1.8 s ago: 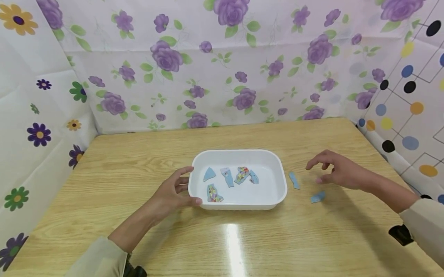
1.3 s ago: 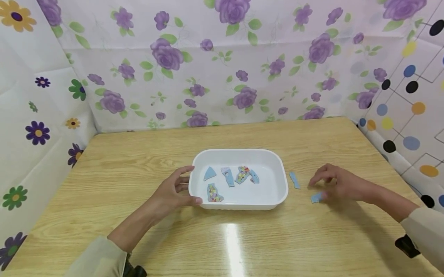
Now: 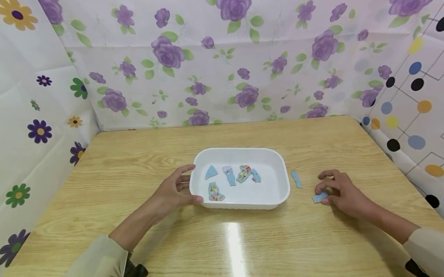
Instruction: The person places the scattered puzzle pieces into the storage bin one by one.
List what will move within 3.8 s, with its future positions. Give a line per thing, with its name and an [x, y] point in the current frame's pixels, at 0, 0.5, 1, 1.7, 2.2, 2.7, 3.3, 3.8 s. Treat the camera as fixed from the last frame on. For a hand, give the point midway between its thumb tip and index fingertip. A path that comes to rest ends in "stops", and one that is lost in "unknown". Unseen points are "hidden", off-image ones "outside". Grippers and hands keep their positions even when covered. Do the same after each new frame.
light blue puzzle piece with dark back: [320, 198] [320, 194] [318, 183] [308, 170] [285, 167] [263, 170] [243, 181] [237, 190]
right hand: [314, 197] [314, 193] [313, 182] [303, 170] [280, 168] [259, 170] [238, 184] [239, 180]

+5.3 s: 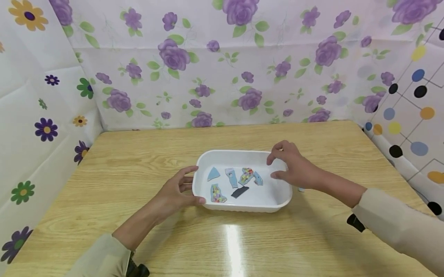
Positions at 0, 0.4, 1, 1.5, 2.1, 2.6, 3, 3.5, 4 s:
narrow light blue puzzle piece: [300, 189] [300, 189] [300, 189] [300, 189] [299, 182] [299, 183] [299, 181] [304, 177] [306, 171]
right hand: [266, 170] [281, 162] [296, 168] [296, 181] [292, 182] [292, 183] [293, 181] [298, 177] [300, 170]

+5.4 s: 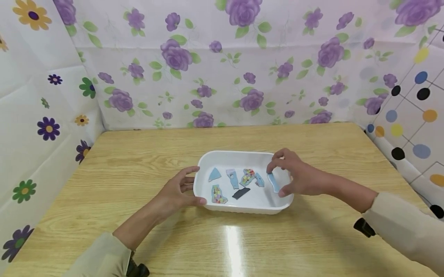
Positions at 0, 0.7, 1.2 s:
narrow light blue puzzle piece: [273, 182] [261, 200] [261, 200]
right hand: [270, 183] [257, 193] [260, 184]

